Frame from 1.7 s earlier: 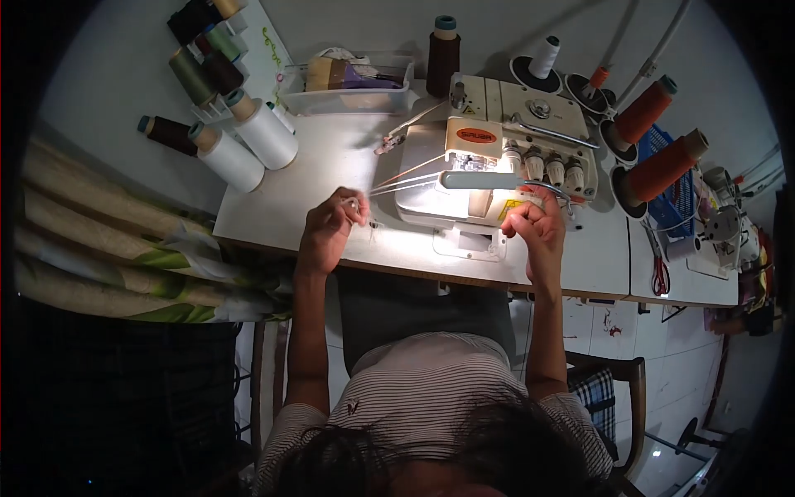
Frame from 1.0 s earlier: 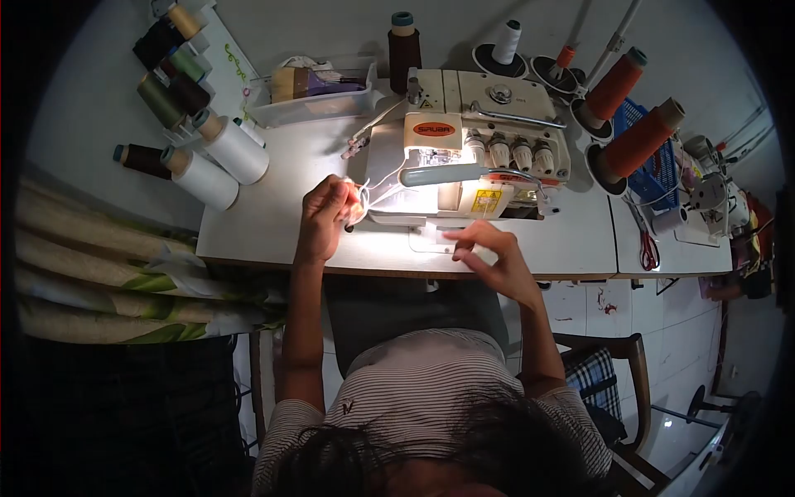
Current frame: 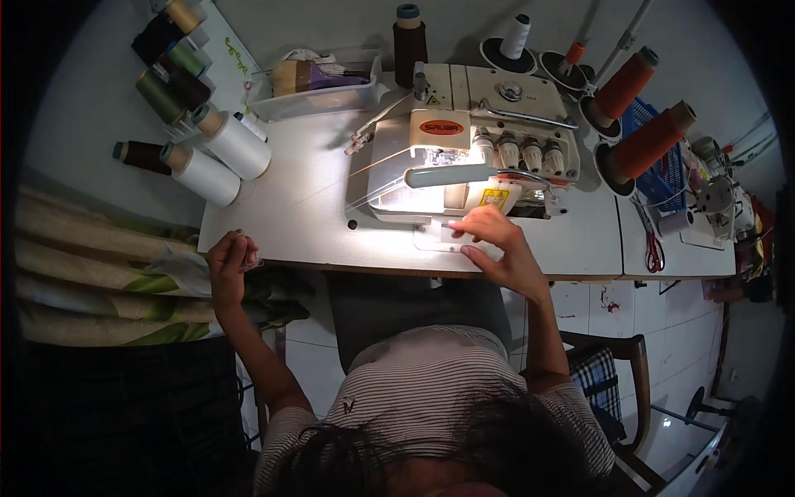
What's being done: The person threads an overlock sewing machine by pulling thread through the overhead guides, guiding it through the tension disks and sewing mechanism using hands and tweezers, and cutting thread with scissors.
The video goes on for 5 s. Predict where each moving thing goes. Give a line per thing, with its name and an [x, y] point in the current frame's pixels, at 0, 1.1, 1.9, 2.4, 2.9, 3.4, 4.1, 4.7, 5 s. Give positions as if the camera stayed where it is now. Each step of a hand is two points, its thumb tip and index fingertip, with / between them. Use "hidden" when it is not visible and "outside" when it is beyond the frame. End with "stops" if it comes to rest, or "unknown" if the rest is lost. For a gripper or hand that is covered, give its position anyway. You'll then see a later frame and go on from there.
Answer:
orange and white thread strands: [342, 196] [332, 209] [386, 184] [384, 185] [383, 193] [375, 194] [348, 196] [341, 189] [336, 199]
left hand: [240, 236]/[251, 248] [214, 274]/[224, 285] [379, 215]/[357, 173] [342, 202]/[360, 210] [345, 168]/[352, 188] [299, 195]/[307, 214] [225, 234]/[233, 249] [175, 268]/[185, 261] [201, 274]/[207, 275]
right hand: [471, 241]/[461, 216] [471, 240]/[465, 208] [491, 207]/[496, 177] [485, 211]/[493, 177] [469, 242]/[461, 216] [483, 221]/[485, 186] [481, 241]/[472, 205] [619, 238]/[624, 216] [655, 259]/[661, 259]

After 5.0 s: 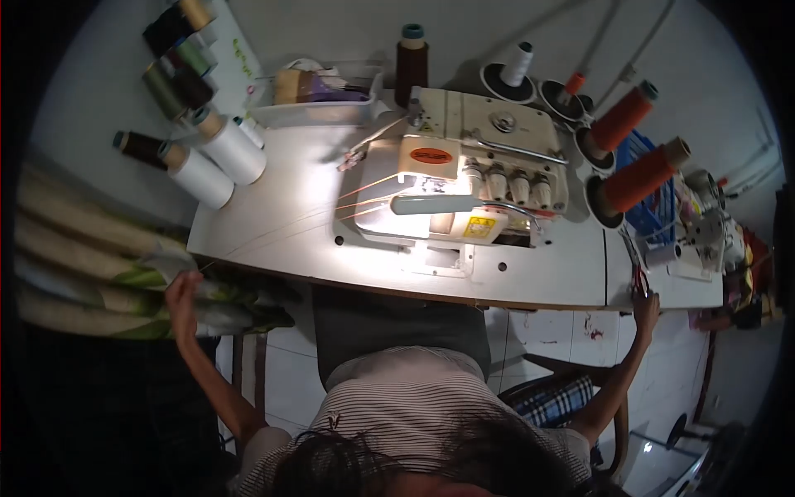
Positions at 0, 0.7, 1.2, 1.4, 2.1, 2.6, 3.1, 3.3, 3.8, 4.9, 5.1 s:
red-handled scissors: [637, 270] [622, 296] [461, 322] [399, 301] [419, 303] [566, 311] [596, 278] [599, 272] [610, 268] [627, 261] [624, 257]
orange and white thread strands: [325, 214] [378, 196] [339, 216] [338, 224] [370, 207] stops
left hand: [188, 274]/[194, 276] [363, 217]/[357, 190] [293, 237]/[300, 247] [296, 244]/[302, 259] [347, 286]/[343, 285] [439, 269]/[455, 254] [458, 260]/[448, 258] [453, 268]/[447, 261] [462, 280]/[456, 265] [431, 279]/[439, 269] [422, 277]/[434, 266]
right hand: [639, 290]/[646, 291] [623, 310]/[618, 320] [484, 365]/[488, 341] [416, 339]/[427, 318] [444, 333]/[447, 322] [568, 339]/[571, 334] [590, 299]/[592, 303] [592, 293]/[597, 296] [600, 286]/[608, 291] [623, 282]/[630, 278] [619, 276]/[627, 273]

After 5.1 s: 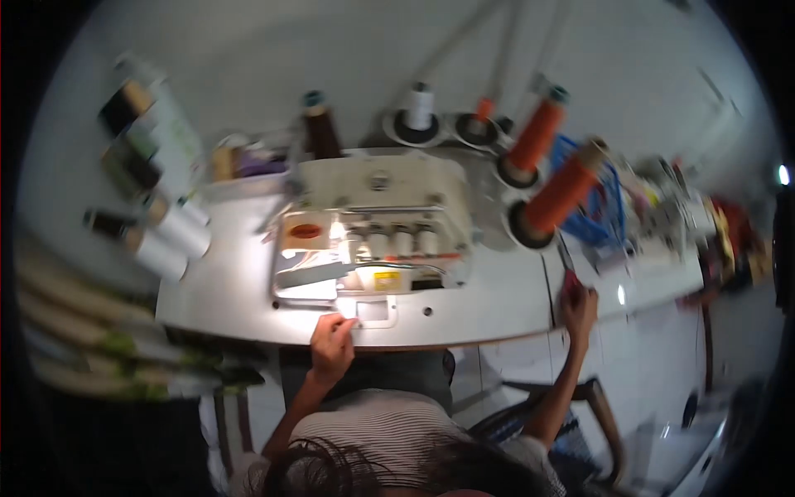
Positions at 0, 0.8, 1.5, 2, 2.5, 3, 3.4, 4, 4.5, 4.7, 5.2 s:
left hand: [346, 332]/[353, 322] [233, 280]/[232, 276] [244, 181]/[239, 173] [228, 167]/[217, 145] [233, 145]/[226, 125] [226, 170]/[215, 166] [223, 180]/[223, 174] [222, 177]/[221, 175] [220, 177]/[219, 174] [222, 172]/[221, 169] [208, 154]/[210, 146]
right hand: [566, 294]/[576, 288] [519, 306]/[518, 298] [493, 302]/[493, 299] [493, 304]/[501, 299] [491, 314]/[511, 304] [481, 308]/[503, 291] [494, 301]/[497, 298] stops

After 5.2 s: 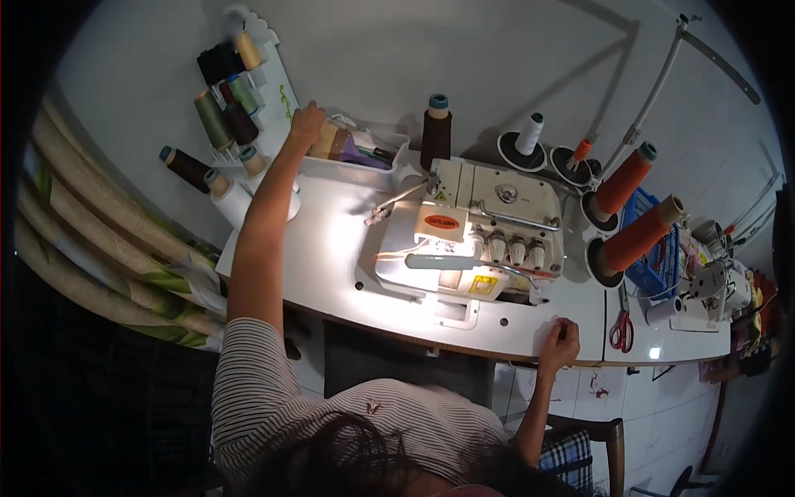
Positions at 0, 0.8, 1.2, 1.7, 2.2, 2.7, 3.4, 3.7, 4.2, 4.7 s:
orange and white thread strands: [391, 255] [391, 255] [391, 255] [391, 255] [391, 255] [408, 252] [389, 269] [377, 280] [384, 275] [379, 260]
metal tweezers: hidden hidden [471, 343] [553, 310] [549, 306] hidden hidden hidden hidden hidden
gray gooseneck sewing lamp: [440, 262] [440, 262] [440, 262] [441, 262] [443, 283] stops
left hand: [314, 125]/[317, 119] [363, 294]/[367, 287] [403, 318]/[403, 311] [426, 278]/[422, 245] [418, 289]/[414, 259] [406, 259]/[407, 248] [383, 285]/[381, 277] [371, 292]/[367, 284] [377, 282]/[372, 277] [413, 311]/[401, 267]
right hand: [560, 327]/[561, 321] [451, 339]/[450, 325] [471, 335]/[456, 344] [539, 300]/[553, 289] [536, 299]/[549, 287] [477, 313]/[477, 307] [577, 254]/[566, 266] [571, 253]/[562, 257] [571, 269]/[564, 277] [554, 288]/[543, 294]

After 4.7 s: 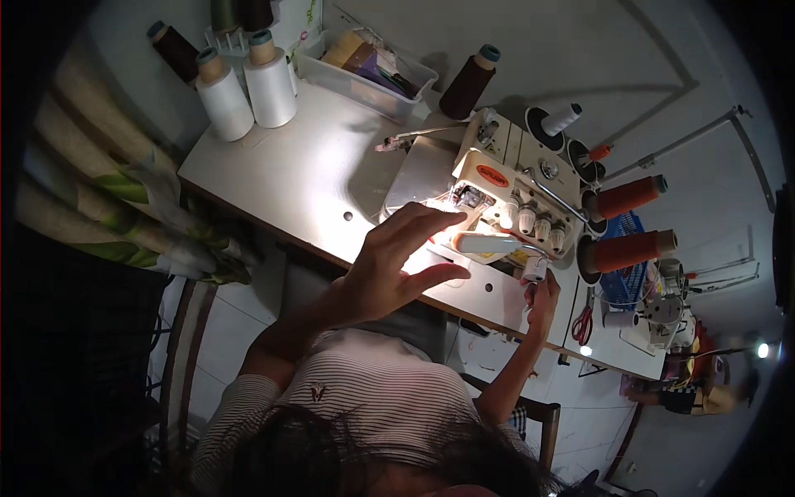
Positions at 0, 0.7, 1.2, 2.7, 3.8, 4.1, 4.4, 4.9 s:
orange and white thread strands: [435, 201] hidden hidden hidden [407, 238] [402, 248] [439, 247] [417, 270]
metal tweezers: hidden hidden hidden hidden [419, 283] [421, 277] [422, 296] [425, 298]
gray gooseneck sewing lamp: [484, 244] [488, 226] [499, 226] [519, 234] stops
left hand: [459, 268]/[465, 218] [469, 235]/[478, 200] [437, 199]/[438, 191] [501, 222]/[483, 230] [406, 249]/[403, 245] [394, 254]/[394, 245] [376, 262]/[376, 250] [404, 283]/[411, 271]
right hand: [544, 269]/[532, 271] [541, 274]/[532, 271] [511, 290]/[512, 286] [547, 250]/[550, 245] [430, 272]/[413, 238] [429, 264]/[419, 245] [427, 281]/[422, 259] [417, 295]/[417, 282]

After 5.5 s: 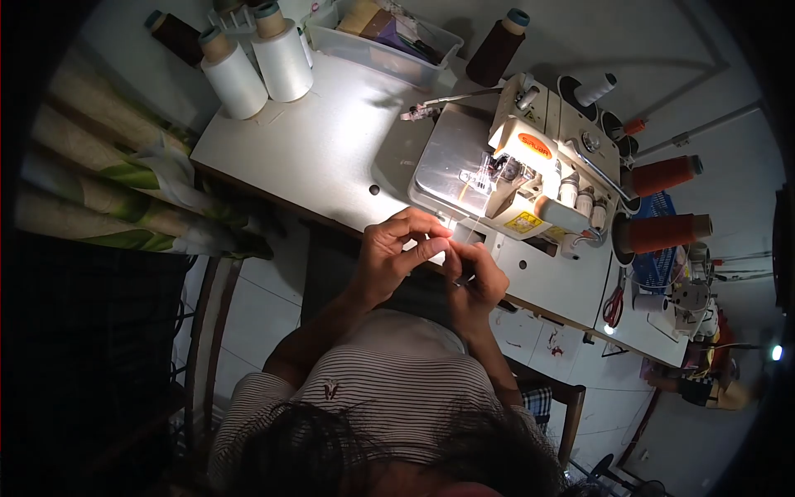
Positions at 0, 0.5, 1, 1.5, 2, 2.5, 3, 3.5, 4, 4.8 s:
orange and white thread strands: [455, 234] [458, 226] [464, 239] [464, 238] [471, 224] [469, 217] [476, 216] [474, 208] [479, 204] [485, 207]
metal tweezers: [465, 282] [510, 301] [500, 281] [493, 287] [530, 281] [529, 267] [522, 273] [513, 250] [495, 247] [503, 253]
left hand: [440, 246]/[444, 236] [447, 242]/[449, 233] [453, 252]/[458, 235] [455, 247]/[455, 241] [467, 249]/[468, 239] [460, 230]/[464, 225] [464, 221]/[469, 221] [461, 209]/[469, 209] [461, 203]/[473, 203] [466, 208]/[486, 212]
right hand: [448, 250]/[450, 246] [488, 259]/[483, 237] [465, 251]/[464, 250] [467, 252]/[472, 249] [552, 267]/[512, 251] [572, 274]/[526, 252] [515, 263]/[521, 250] [513, 256]/[526, 243] [488, 250]/[503, 245] [493, 247]/[503, 243]

